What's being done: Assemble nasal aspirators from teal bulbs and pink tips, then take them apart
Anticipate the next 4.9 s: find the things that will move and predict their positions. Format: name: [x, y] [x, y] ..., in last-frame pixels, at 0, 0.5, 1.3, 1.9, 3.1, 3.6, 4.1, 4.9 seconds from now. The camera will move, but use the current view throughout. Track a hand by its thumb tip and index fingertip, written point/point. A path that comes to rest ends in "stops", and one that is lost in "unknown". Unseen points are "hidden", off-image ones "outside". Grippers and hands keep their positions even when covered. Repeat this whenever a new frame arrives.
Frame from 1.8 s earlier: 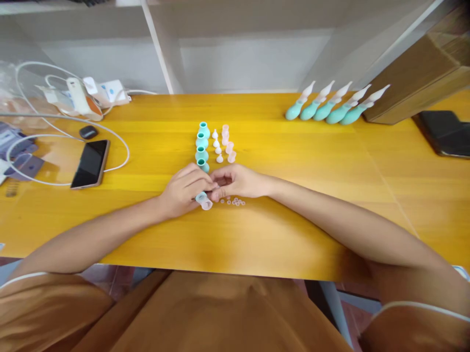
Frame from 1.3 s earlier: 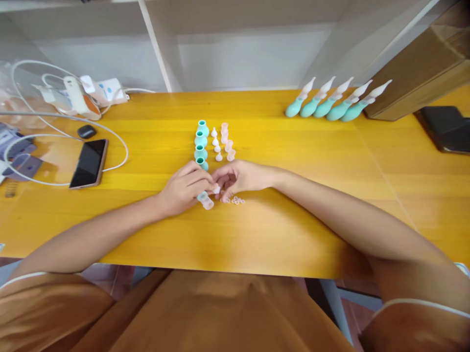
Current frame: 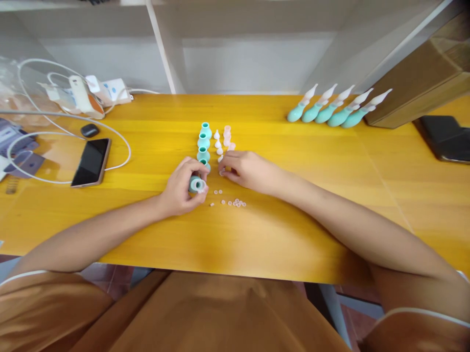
teal bulb: [195, 184] [204, 198] [204, 182] [206, 178] [204, 180] hidden hidden hidden
translucent pink collar: [201, 186] [220, 198] [239, 171] [238, 169] [233, 169] stops
teal bulb: [295, 114] [295, 114] [295, 114] [295, 114] [295, 114] [295, 114] [295, 111] [212, 194]
translucent pink collar: [305, 102] [305, 102] [305, 102] [305, 102] [305, 102] [305, 102] [278, 125] [217, 180]
left hand: [207, 188]/[208, 174] [218, 205]/[212, 196] [215, 188]/[211, 175] [209, 179]/[210, 172] [207, 181]/[211, 172] [206, 193]/[213, 185] [205, 196]/[215, 193] [218, 208]/[213, 181]
right hand: [223, 172]/[220, 174] [199, 206]/[224, 206] [233, 176]/[256, 176] [227, 179]/[246, 173] [266, 152]/[288, 154] [332, 92]/[318, 87] [303, 101]/[301, 93] [213, 207]/[219, 177]

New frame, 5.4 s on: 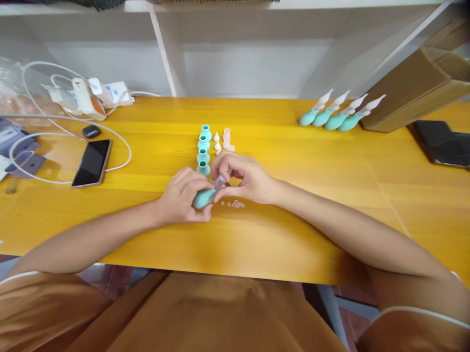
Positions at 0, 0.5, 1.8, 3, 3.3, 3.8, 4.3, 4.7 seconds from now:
teal bulb: hidden hidden [198, 185] [187, 168] stops
teal bulb: [203, 198] [205, 197] [202, 225] [197, 214] [207, 207] [207, 205] [199, 203] [195, 200]
translucent pink collar: [219, 184] [220, 192] [216, 228] [215, 213] [224, 201] [222, 202] [218, 204] [215, 202]
pale pink nozzle tip: hidden [227, 189] [230, 229] [228, 216] [228, 200] [229, 203] [225, 198] [217, 194]
left hand: [209, 201]/[215, 188] [206, 200]/[214, 190] [199, 231]/[203, 227] [200, 218]/[205, 212] [215, 209]/[221, 199] [223, 210]/[221, 197] [223, 208]/[217, 201] [218, 207]/[213, 198]
right hand: [214, 204]/[231, 183] [214, 202]/[224, 194] [212, 200]/[201, 190] [185, 163]/[183, 152] [225, 189]/[240, 196] [232, 199]/[239, 210] [221, 209]/[224, 204] [223, 216]/[224, 187]

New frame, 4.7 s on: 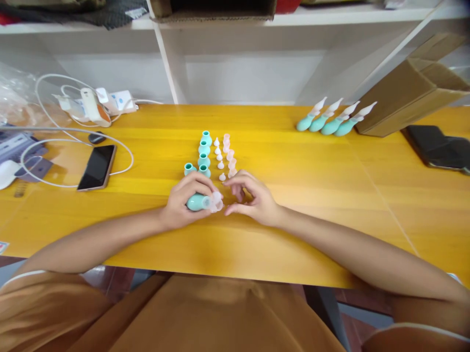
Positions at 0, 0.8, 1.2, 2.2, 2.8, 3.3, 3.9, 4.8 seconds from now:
teal bulb: [197, 202] [211, 201] [213, 196] [211, 195] [216, 212] [217, 205] [216, 205] [172, 145]
translucent pink collar: [215, 204] [228, 202] [228, 196] [226, 193] [232, 211] [232, 202] [233, 204] [260, 154]
pale pink nozzle tip: [217, 197] hidden hidden hidden hidden hidden hidden [188, 150]
left hand: [218, 209]/[213, 200] [221, 204]/[222, 200] [221, 200]/[221, 195] [222, 199]/[220, 193] [223, 219]/[229, 208] [226, 210]/[226, 204] [228, 212]/[226, 207] [191, 151]/[181, 144]
right hand: [224, 217]/[224, 190] [231, 198]/[228, 200] [230, 194]/[231, 199] [238, 185]/[235, 194] [217, 224]/[233, 221] [228, 198]/[234, 211] [230, 198]/[238, 213] [266, 141]/[275, 161]

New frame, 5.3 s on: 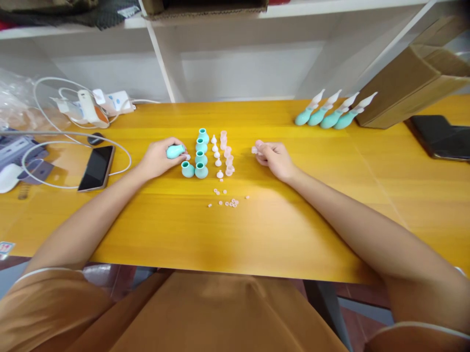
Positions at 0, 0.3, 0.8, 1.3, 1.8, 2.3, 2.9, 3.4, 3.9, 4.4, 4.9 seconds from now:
teal bulb: [175, 152] [174, 149] [178, 142] [189, 147] stops
translucent pink collar: [256, 150] [255, 150] [255, 149] [247, 158] [241, 166] stops
pale pink nozzle tip: [187, 156] [191, 159] [191, 159] [191, 159] [191, 159] [189, 157] [209, 125] [241, 158] [247, 165] [248, 168] [250, 172]
left hand: [190, 158]/[183, 151] [188, 152]/[181, 150] [183, 140]/[176, 137] [188, 148]/[187, 143] [188, 155]/[187, 153] [189, 155]/[187, 154] [211, 121]/[209, 122] [246, 153]/[242, 155] [252, 160]/[248, 163] unknown

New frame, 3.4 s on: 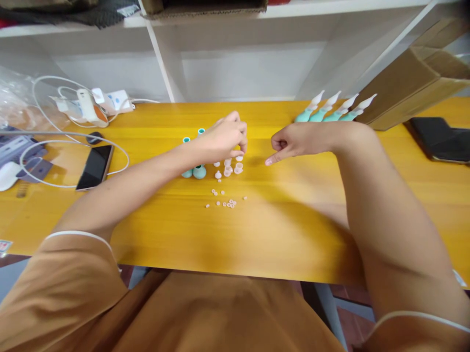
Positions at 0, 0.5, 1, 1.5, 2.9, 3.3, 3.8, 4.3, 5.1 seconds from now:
pale pink nozzle tip: [239, 158] [245, 165] [246, 168] [247, 172] stops
teal nasal aspirator with pink tip: [308, 111] [308, 111] [308, 111] [308, 111] [209, 189] [215, 194] [214, 195] [212, 198] [211, 199]
left hand: [245, 154]/[241, 156] [250, 161]/[247, 164] unknown

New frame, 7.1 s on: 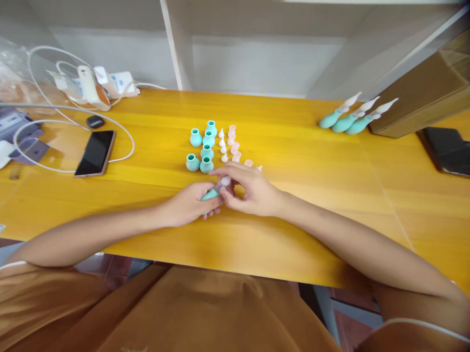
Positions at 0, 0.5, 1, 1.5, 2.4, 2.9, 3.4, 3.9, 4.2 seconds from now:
teal nasal aspirator with pink tip: [216, 190] [217, 193] [216, 193] [217, 194] [216, 194] [215, 194] [212, 177] stops
left hand: [232, 201]/[222, 204] [229, 203]/[221, 207] [232, 204]/[220, 209] [231, 207]/[221, 210] [221, 205]/[216, 208] [221, 203]/[220, 206] [210, 185]/[213, 182] [205, 181]/[212, 174] [206, 181]/[212, 172]
right hand: [221, 193]/[209, 178] [226, 194]/[211, 183] [223, 197]/[211, 184] [227, 196]/[214, 188] [224, 202]/[214, 190] [227, 198]/[215, 190] [215, 186]/[215, 170] [216, 187]/[218, 167] [224, 189]/[220, 180]

